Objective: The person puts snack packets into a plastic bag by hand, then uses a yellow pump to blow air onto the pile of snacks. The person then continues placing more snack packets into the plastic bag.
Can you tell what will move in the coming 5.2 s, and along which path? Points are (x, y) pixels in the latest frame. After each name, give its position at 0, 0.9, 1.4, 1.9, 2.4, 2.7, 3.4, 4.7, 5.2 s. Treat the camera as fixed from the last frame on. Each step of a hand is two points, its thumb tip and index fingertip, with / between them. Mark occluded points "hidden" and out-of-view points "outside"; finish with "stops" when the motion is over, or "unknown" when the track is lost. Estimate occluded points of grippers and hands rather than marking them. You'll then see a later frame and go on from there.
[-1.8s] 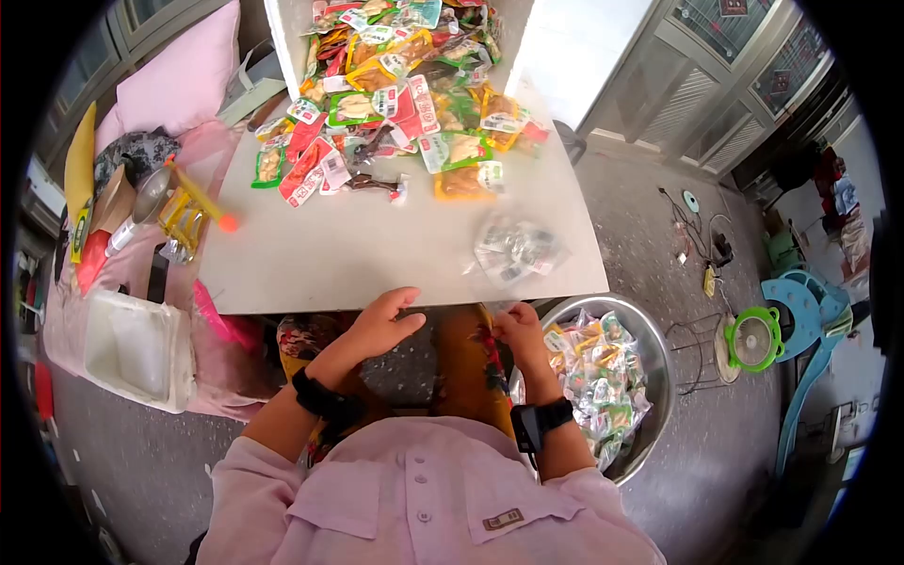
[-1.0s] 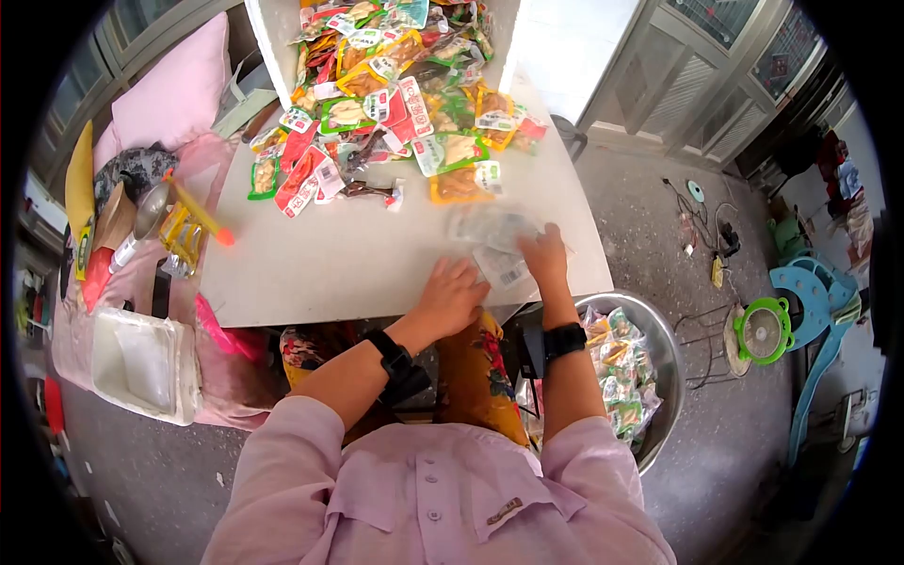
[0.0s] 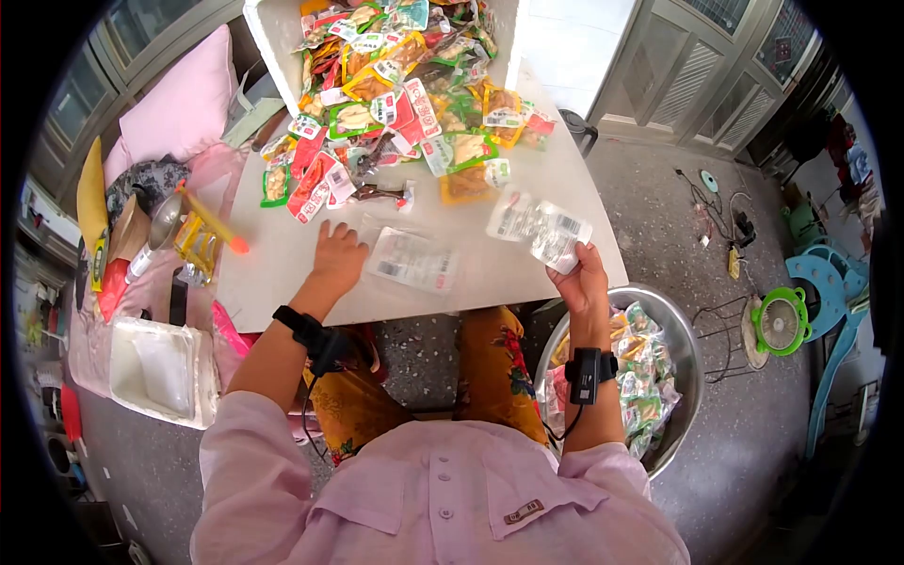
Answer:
clear plastic bag with silver packets: (410, 258) (398, 261) (397, 261) (402, 261) (411, 269) (405, 269) (405, 261) (567, 217) (566, 228)
silver snack packet with barcode: (540, 230) (516, 290) (507, 283) (470, 283) (439, 279) (411, 270) hidden hidden hidden
left hand: (356, 254)/(361, 249) (454, 291)/(445, 269) (441, 287)/(439, 287) (450, 294)/(448, 294) (454, 308)/(449, 308) (450, 309)/(445, 310) (431, 315)/(435, 293) (302, 304)/(309, 296) (174, 375)/(156, 369)
right hand: (580, 241)/(572, 229) (544, 299)/(544, 284) (532, 295)/(534, 280) (488, 286)/(483, 271) (470, 294)/(466, 296) (448, 286)/(441, 288) (479, 280)/(478, 272) (561, 255)/(560, 250) (518, 298)/(521, 280)

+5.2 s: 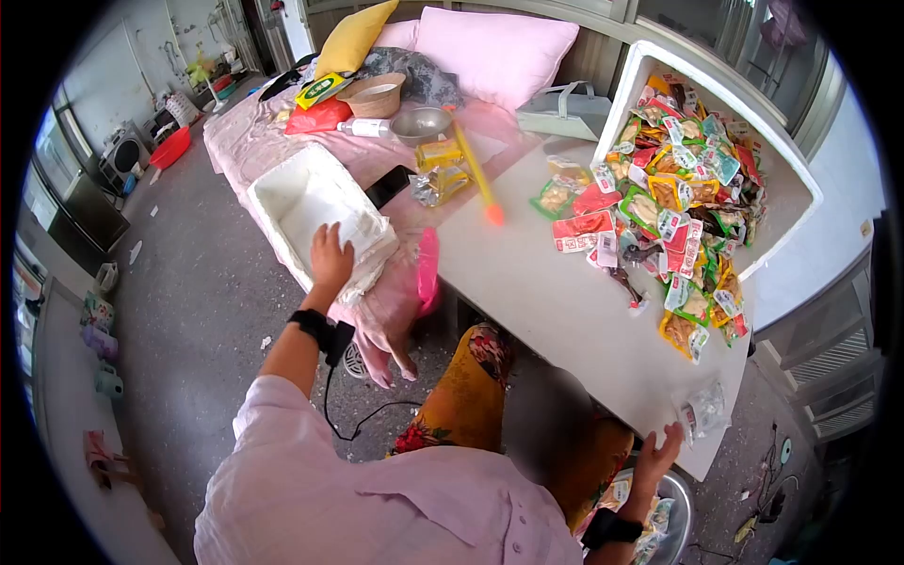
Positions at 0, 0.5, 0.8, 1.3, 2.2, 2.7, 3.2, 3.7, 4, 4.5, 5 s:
clear plastic bag for dark snacks: hidden hidden (354, 217) (597, 357) (566, 293) (556, 292) (547, 297) (553, 299) (558, 304) (560, 302) (551, 309)
dark meat snack in clear wrapper: (620, 277) (620, 277) (620, 277) (620, 277) (626, 278) (612, 286) (634, 347) (620, 362) (613, 355) (606, 357) (596, 346)
left hand: (347, 244)/(336, 224) (331, 241)/(329, 245) (358, 233)/(357, 233) (579, 381)/(584, 369) (571, 337)/(567, 336) (571, 336)/(567, 334) (579, 337)/(573, 337) (579, 339)/(577, 337) (587, 349)/(586, 345) (584, 348)/(584, 345) (581, 350)/(579, 348)
right hand: (655, 437)/(669, 428) (636, 442)/(645, 435) (631, 439)/(639, 432) (596, 395)/(605, 384) (639, 325)/(646, 317) (623, 314)/(630, 302) (641, 381)/(645, 377) (623, 396)/(627, 389) (609, 384)/(614, 376) (619, 388)/(629, 378) (615, 369)/(620, 367)

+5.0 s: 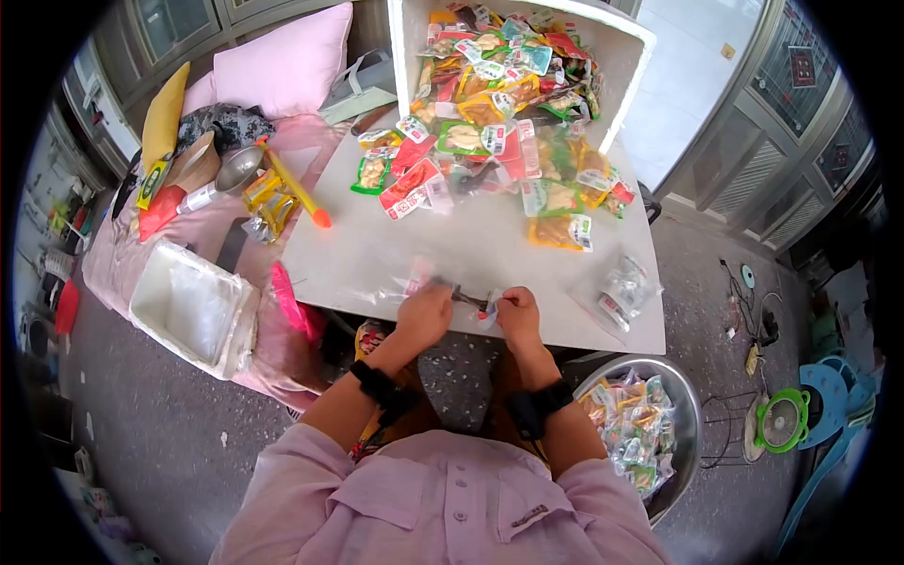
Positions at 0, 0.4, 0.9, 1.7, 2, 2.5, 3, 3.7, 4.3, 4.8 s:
clear plastic bag for dark snacks: (398, 280) (430, 283) (443, 271) (426, 270) (426, 270) (424, 274) stops
dark meat snack in clear wrapper: (452, 292) (435, 275) (429, 259) stops
dark meat snack in clear wrapper: (477, 178) (477, 178) (477, 178) (478, 219) (500, 292) (530, 322) (522, 332) (534, 311) (497, 317) (462, 304)
left hand: (446, 301)/(443, 301) (464, 316)/(464, 311) (445, 240)/(442, 221) (459, 261)/(465, 252) (489, 333)/(491, 329) (456, 323)/(452, 312) (504, 343)/(510, 313) (476, 320)/(464, 303) (470, 312)/(465, 311) (471, 319)/(467, 318)
right hand: (498, 300)/(503, 296) (481, 301)/(484, 295) (496, 299)/(499, 290) (493, 297)/(492, 293) (514, 318)/(512, 310) (556, 338)/(549, 326) (566, 345)/(552, 331) (559, 338)/(557, 332) (529, 335)/(524, 329) (493, 311)/(495, 312)

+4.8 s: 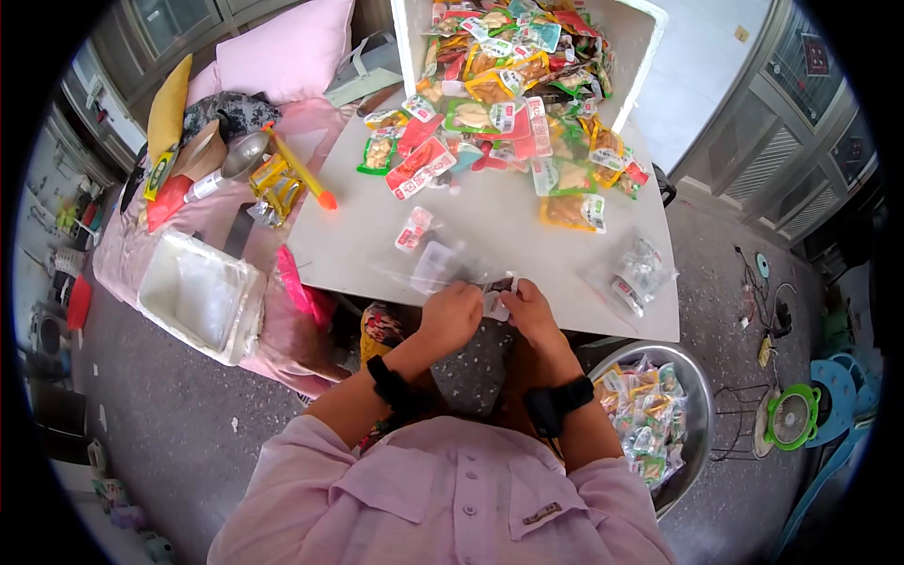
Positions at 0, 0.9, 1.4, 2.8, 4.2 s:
dark meat snack in clear wrapper: (470, 285) (463, 274) (432, 260) hidden hidden
dark meat snack in clear wrapper: hidden hidden hidden (468, 177) (523, 323)
left hand: (478, 301)/(474, 300) (481, 299)/(475, 299) (476, 301)/(473, 298) (440, 175)/(443, 174) (458, 306)/(458, 294)
right hand: (502, 293)/(504, 294) (503, 302)/(509, 287) (483, 288)/(478, 284) (519, 285)/(518, 277) (560, 332)/(557, 326)

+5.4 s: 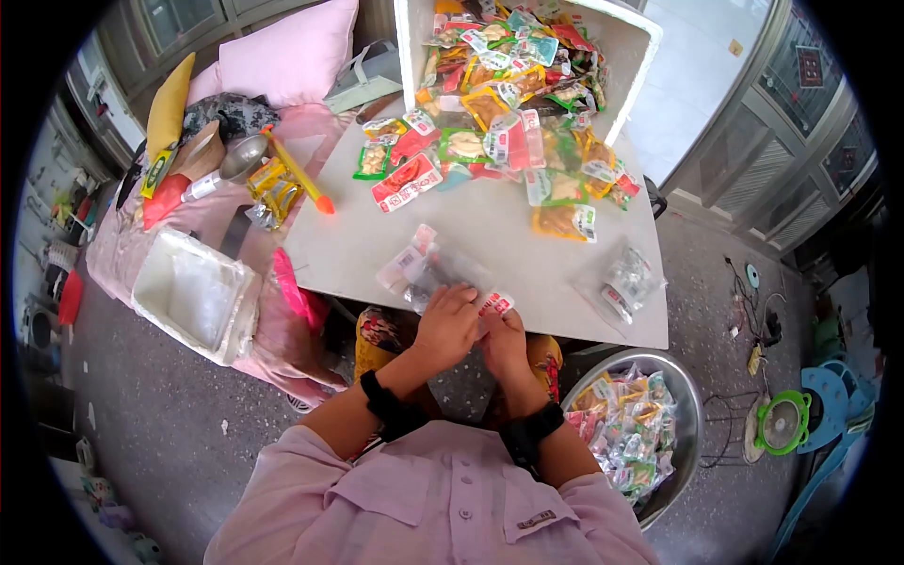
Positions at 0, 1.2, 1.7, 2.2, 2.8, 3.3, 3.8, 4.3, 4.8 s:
clear plastic bag for dark snacks: (435, 275) (493, 311) (630, 382) (610, 439) (608, 400) hidden hidden hidden hidden
dark meat snack in clear wrapper: (472, 290) (520, 320) (638, 397) hidden hidden hidden hidden hidden hidden
yellow pump with orange ends: (298, 171) (298, 171) (298, 171) (298, 171) (298, 171) (297, 171) (356, 207) (454, 209) (514, 203)
left hand: (473, 321)/(473, 314) (514, 378)/(519, 366) (487, 372)/(490, 355) (416, 347)/(415, 334) (321, 234)/(315, 227) (328, 194)/(329, 195) (432, 346)/(430, 320) (476, 399)/(487, 364) (399, 337)/(397, 321)
right hand: (490, 309)/(484, 309) (527, 334)/(514, 324) (654, 412)/(651, 398) (610, 459)/(617, 444) (632, 397)/(636, 393) (625, 366)/(628, 361) (537, 347)/(535, 333) (477, 363)/(482, 335) (547, 328)/(562, 295)

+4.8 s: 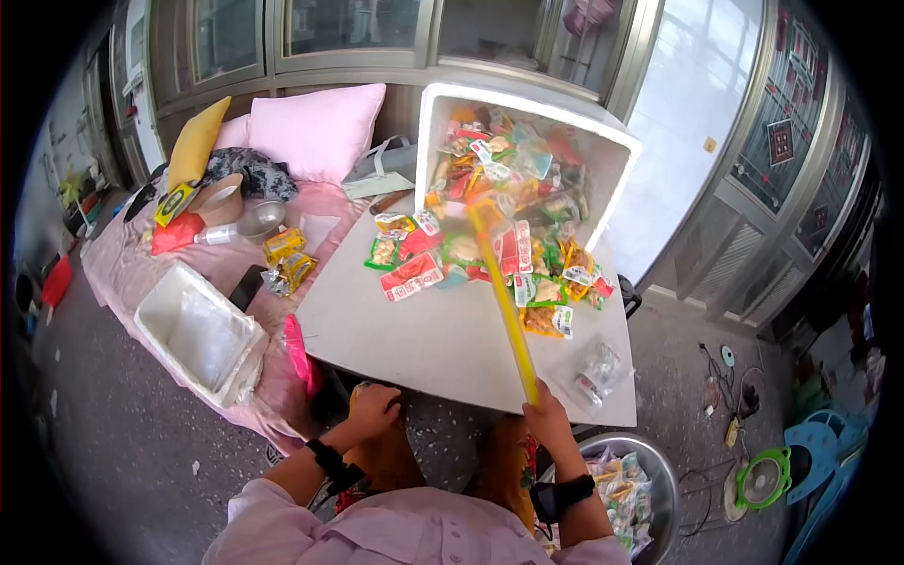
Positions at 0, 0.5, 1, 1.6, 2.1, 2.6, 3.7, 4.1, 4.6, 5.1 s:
yellow pump with orange ends: (506, 304) (501, 359) (540, 308) (531, 361) (554, 321) (582, 334) (557, 382) (587, 354) (565, 327) (550, 377)
green snack packet: (463, 250) (463, 313) (471, 356) stops
orange snack packet: (487, 216) (488, 259) (476, 326) stops
red and white snack packet: (514, 250) (515, 257) (509, 269) (524, 280) (540, 301) stops
right hand: (527, 406)/(540, 379) (533, 495)/(545, 468) (553, 421)/(568, 396) (561, 495)/(568, 469) (562, 439)/(579, 414) (575, 459)/(588, 435) (547, 520)/(559, 493) (571, 464)/(589, 442) (551, 429)/(564, 409) (552, 510)/(564, 482)

